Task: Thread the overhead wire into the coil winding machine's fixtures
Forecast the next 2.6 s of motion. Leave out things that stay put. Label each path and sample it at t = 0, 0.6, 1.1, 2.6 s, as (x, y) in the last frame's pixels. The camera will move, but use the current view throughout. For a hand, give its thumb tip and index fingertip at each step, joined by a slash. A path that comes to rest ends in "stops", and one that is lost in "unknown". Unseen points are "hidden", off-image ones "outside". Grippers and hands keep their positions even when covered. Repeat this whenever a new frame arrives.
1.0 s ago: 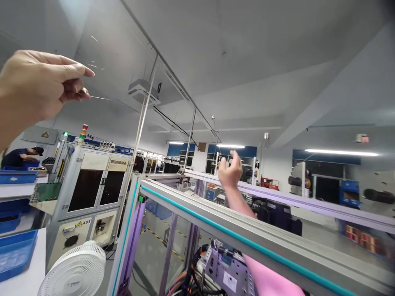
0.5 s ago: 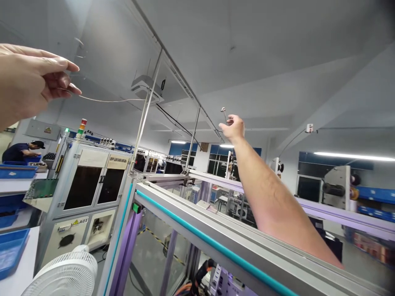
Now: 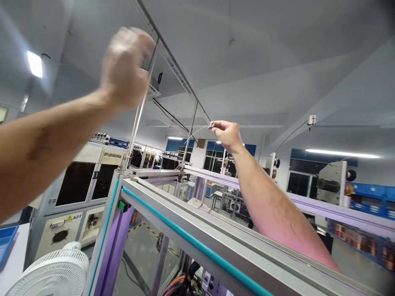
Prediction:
thin copper wire: (194, 132) (206, 145) (213, 142) (235, 205)
wire guide pulley on a thin rod: (212, 125) (211, 144) (211, 147) (228, 112)
left hand: (157, 85)/(170, 76) (205, 149)/(207, 150) (207, 142)/(204, 148) (192, 244)/(192, 258)
right hand: (212, 129)/(209, 125) (211, 146)/(208, 140) (212, 152)/(209, 145) (231, 123)/(225, 122)

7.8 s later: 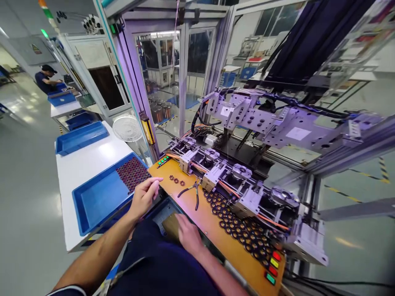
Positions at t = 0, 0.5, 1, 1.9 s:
thin copper wire: (168, 136) (156, 179) (160, 165) (153, 171)
black-handled wire cutters: (193, 190) (194, 187) (198, 197) (172, 163)
left hand: (158, 182)/(161, 181) (146, 185)/(151, 191) (147, 171)/(155, 177) (148, 171)/(156, 174)
right hand: (183, 224)/(175, 212) (182, 192)/(198, 189) (196, 209)/(201, 200) (180, 167)/(163, 157)

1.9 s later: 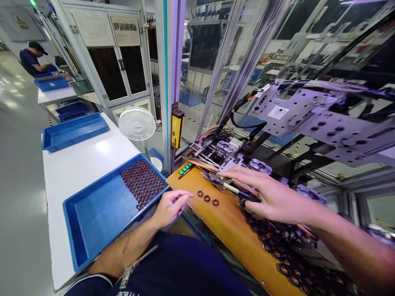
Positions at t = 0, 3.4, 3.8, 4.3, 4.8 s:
thin copper wire: (193, 195) outside (268, 69) (238, 129) (221, 161)
black-handled wire cutters: (230, 187) hidden hidden hidden (233, 219)
left hand: (189, 196)/(193, 197) (187, 119)/(198, 106) outside (250, 150)/(242, 146) (226, 155)/(224, 159)
right hand: (250, 197)/(218, 177) outside (264, 140)/(251, 121) unknown

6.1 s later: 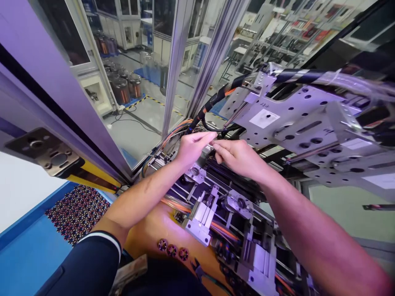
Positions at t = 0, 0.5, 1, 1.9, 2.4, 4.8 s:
thin copper wire: (214, 141) (218, 135) (220, 134) (225, 137) (230, 136) (236, 232)
left hand: (217, 136)/(217, 133) (219, 134)/(220, 132) (218, 125)/(218, 125) (222, 124)/(222, 124) (222, 124)/(227, 127) (133, 229)/(132, 211)
right hand: (214, 146)/(219, 160) (212, 139)/(217, 156) (221, 142)/(222, 151) (230, 156)/(229, 151) (232, 150)/(233, 142) outside/(241, 294)

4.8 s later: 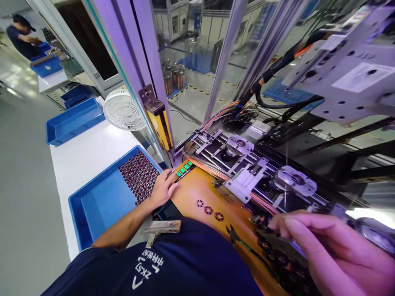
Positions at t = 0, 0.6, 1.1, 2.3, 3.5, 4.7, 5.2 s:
thin copper wire: (286, 177) (239, 177) (282, 106) (265, 141) (264, 146) hidden hidden
left hand: (177, 182)/(176, 171) (253, 163)/(271, 136) (264, 118)/(273, 113) (253, 137)/(254, 131) (180, 182)/(177, 170) unknown
right hand: (286, 229)/(282, 224) (223, 210)/(220, 213) (305, 100)/(302, 94) (271, 150)/(269, 152) (264, 147)/(264, 149) (265, 190)/(262, 170) outside

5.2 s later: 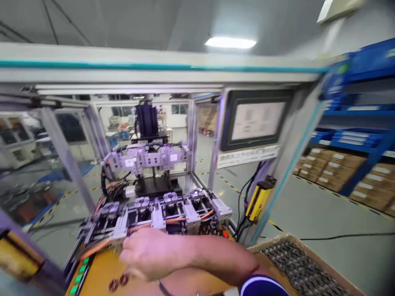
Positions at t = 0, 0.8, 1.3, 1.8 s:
right hand: (128, 273)/(134, 261) (179, 284)/(176, 276) (172, 285)/(170, 280) outside

